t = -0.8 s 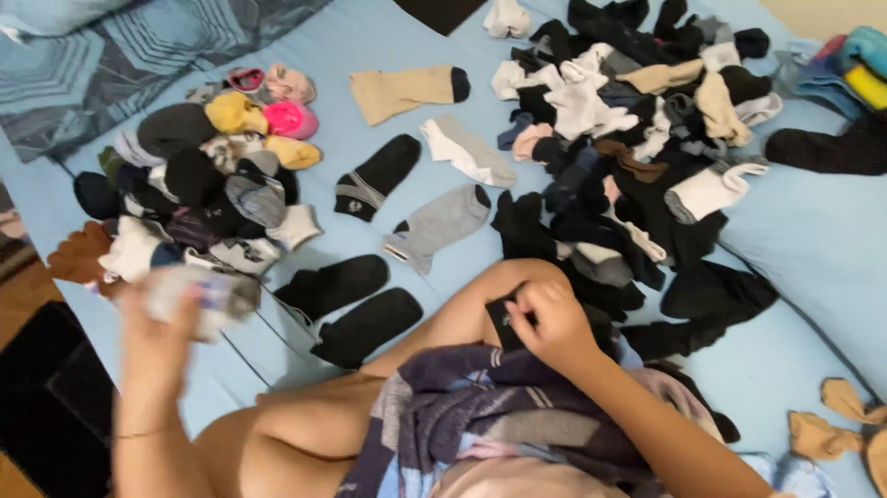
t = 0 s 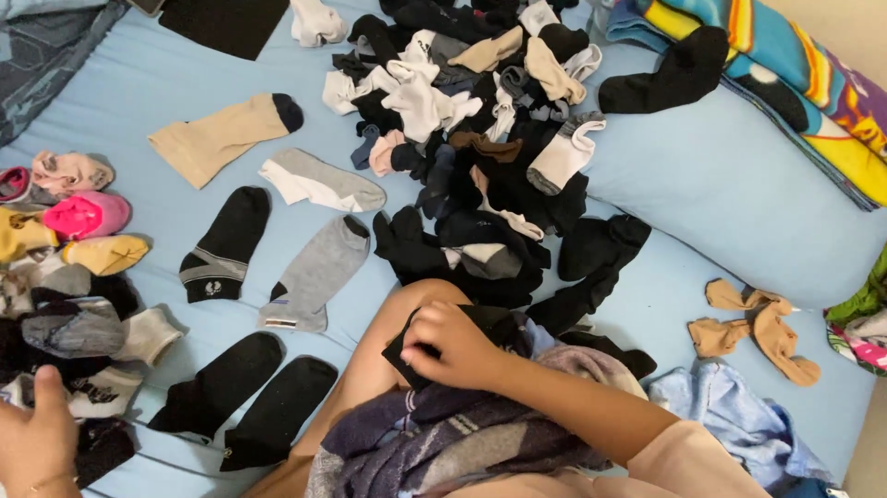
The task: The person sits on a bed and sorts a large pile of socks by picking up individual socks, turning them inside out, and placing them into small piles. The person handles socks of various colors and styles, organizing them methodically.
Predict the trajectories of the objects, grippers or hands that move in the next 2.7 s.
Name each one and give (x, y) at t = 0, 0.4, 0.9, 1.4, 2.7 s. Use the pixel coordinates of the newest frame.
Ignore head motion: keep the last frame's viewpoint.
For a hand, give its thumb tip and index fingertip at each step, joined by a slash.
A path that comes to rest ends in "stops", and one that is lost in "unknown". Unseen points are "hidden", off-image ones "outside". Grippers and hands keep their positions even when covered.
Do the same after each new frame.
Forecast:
black sock with red emblem: (457, 335) (447, 341) (448, 343) (430, 340) (430, 341)
white ankle sock with gray toe: (563, 155) (563, 155) (560, 153) (556, 169) (632, 183)
left hand: (46, 367)/(6, 392) (395, 409)/(390, 366) (403, 367)/(383, 383) (380, 370)/(366, 349) (394, 370)/(372, 344)
right hand: (403, 351)/(409, 353) (497, 226)/(499, 214) (542, 200)/(536, 194) (556, 100)/(553, 87) (647, 153)/(633, 142)

